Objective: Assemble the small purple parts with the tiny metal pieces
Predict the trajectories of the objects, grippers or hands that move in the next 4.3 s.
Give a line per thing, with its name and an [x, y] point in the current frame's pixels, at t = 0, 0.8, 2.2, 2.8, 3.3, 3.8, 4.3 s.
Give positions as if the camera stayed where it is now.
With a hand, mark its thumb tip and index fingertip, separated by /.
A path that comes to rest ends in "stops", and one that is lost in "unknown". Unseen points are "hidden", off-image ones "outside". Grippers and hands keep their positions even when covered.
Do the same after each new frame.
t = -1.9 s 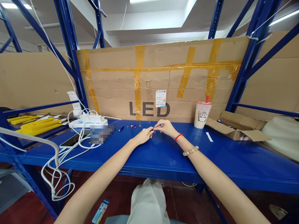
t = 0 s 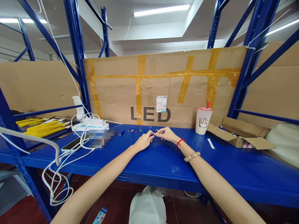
left hand: [153, 136]/[154, 137] [153, 131]/[155, 131] [156, 137]/[153, 137] [153, 131]/[154, 132] [155, 137]/[154, 142] stops
right hand: [153, 135]/[155, 136] [154, 131]/[154, 130] [154, 135]/[156, 137] [154, 132]/[155, 129] [156, 136]/[156, 136] [154, 139]/[155, 139] [154, 137]/[156, 139]

